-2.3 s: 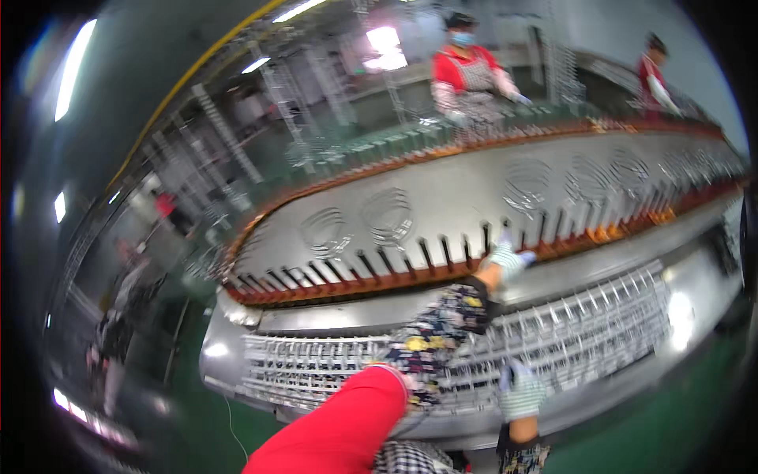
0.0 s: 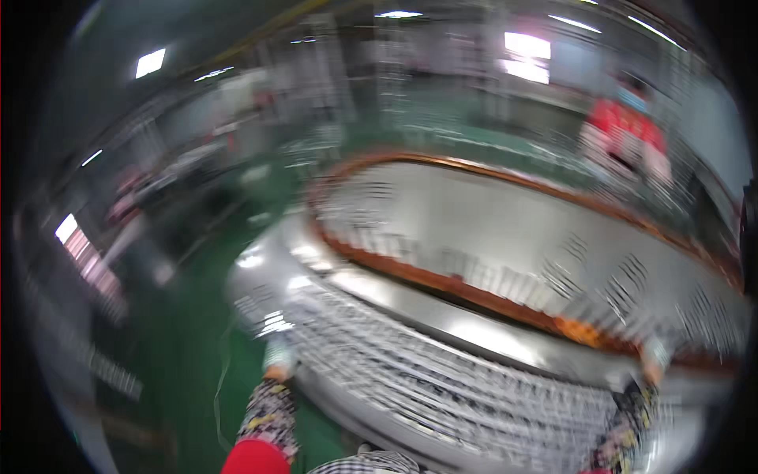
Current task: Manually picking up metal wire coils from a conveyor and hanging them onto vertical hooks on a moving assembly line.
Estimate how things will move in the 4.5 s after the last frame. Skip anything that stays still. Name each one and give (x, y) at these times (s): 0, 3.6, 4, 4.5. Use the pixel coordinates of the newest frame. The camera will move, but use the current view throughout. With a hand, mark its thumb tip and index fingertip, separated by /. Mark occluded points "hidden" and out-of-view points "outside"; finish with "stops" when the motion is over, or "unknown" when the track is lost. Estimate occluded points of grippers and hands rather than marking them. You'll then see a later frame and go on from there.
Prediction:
spiral wire coil: (261, 308) (296, 312) stops
spiral wire coil: (703, 322) (362, 332) (376, 324) (389, 339)
left hand: (286, 341)/(286, 337) (370, 364)/(364, 356) (384, 364)/(378, 356) (397, 371)/(390, 359)
right hand: (558, 294)/(561, 281) (440, 395)/(440, 388) (441, 402)/(444, 391) (453, 399)/(457, 390)

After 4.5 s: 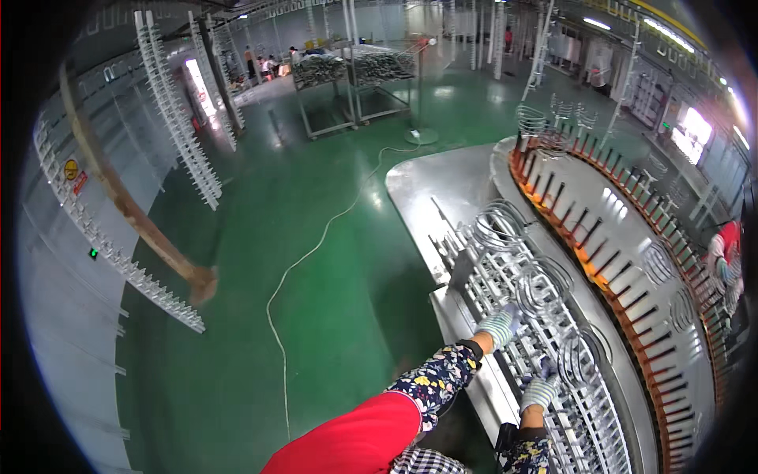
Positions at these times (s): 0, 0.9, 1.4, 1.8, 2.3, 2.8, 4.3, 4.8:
spiral wire coil: (584, 354) (569, 337) stops
spiral wire coil: hidden hidden hidden hidden hidden outside (561, 367) (590, 372)
spiral wire coil: hidden hidden hidden hidden hidden hidden (620, 456) (636, 469)
right hand: (538, 370)/(544, 364) outside outside unknown

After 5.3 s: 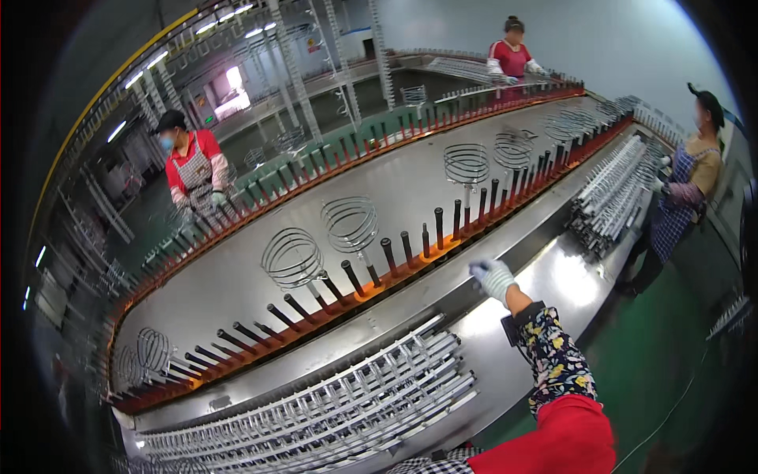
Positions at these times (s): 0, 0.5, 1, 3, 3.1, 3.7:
spiral wire coil: (205, 469) (214, 463) (209, 451) (242, 462) stops
spiral wire coil: (465, 164) (488, 172) outside hidden hidden (256, 438)
spiral wire coil: hidden hidden hidden (476, 149) (468, 146) (335, 402)
left hand: outside (258, 472)/(246, 467) (260, 453)/(253, 447) outside outside outside
right hand: (474, 266)/(472, 265) (474, 209)/(473, 198) (304, 460)/(309, 450) (460, 180)/(454, 180) (455, 184)/(450, 184) (349, 436)/(352, 432)

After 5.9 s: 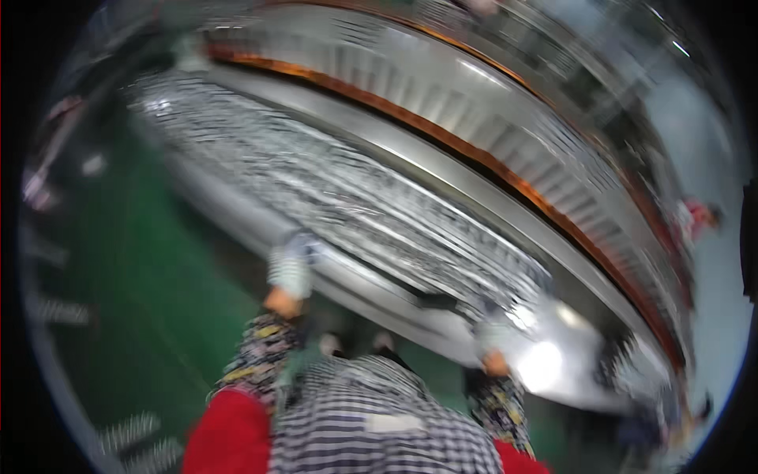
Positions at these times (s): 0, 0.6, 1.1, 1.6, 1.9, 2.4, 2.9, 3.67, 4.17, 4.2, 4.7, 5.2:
spiral wire coil: hidden hidden (53, 264) hidden (60, 377) hidden hidden hidden hidden hidden hidden hidden
spiral wire coil: hidden (300, 94) (82, 267) (97, 353) (95, 352) hidden hidden hidden hidden hidden hidden hidden
spiral wire coil: hidden hidden (119, 269) (116, 344) (111, 338) hidden hidden hidden hidden hidden hidden hidden
long metal hanging rack with pegs: (314, 237) (187, 121) hidden hidden hidden hidden (35, 277) (35, 277) (35, 277) (35, 277) (35, 277) hidden
long metal hanging rack with pegs: hidden hidden hidden hidden hidden hidden (209, 106) (215, 116) (187, 93) (187, 92) (185, 107) (167, 95)
left hand: (291, 242)/(297, 238) (174, 132)/(192, 119) (43, 297)/(42, 289) unknown
right hand: (451, 306)/(456, 299) (303, 252)/(307, 236) (202, 279)/(210, 270) (147, 321)/(152, 321) (147, 319)/(149, 318) (161, 208)/(166, 206) (197, 117)/(204, 104) (167, 139)/(175, 142) (209, 95)/(209, 94) (206, 90)/(205, 90) (189, 102)/(189, 102) (214, 113)/(215, 116)

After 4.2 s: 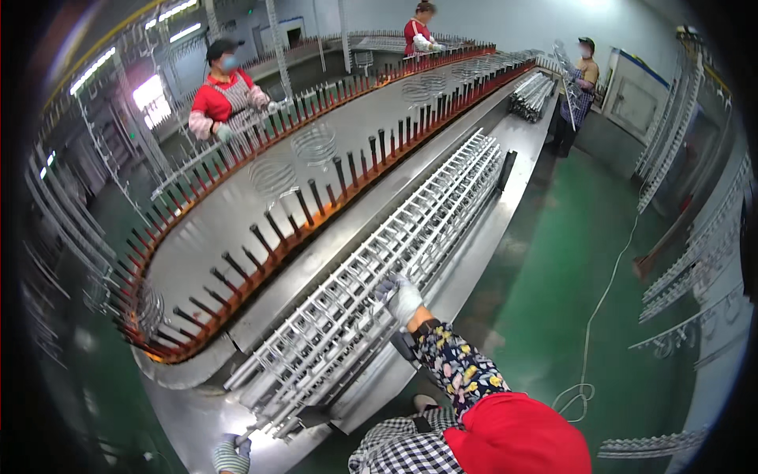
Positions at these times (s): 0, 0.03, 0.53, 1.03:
long metal hanging rack with pegs: (385, 302) (385, 300) (407, 300) (403, 306)
left hand: (248, 446)/(240, 442) (248, 447)/(240, 442) (275, 467)/(258, 460) (297, 445)/(285, 443)
right hand: (393, 275)/(388, 279) (389, 274)/(385, 278) (414, 278)/(411, 281) (438, 240)/(437, 244)

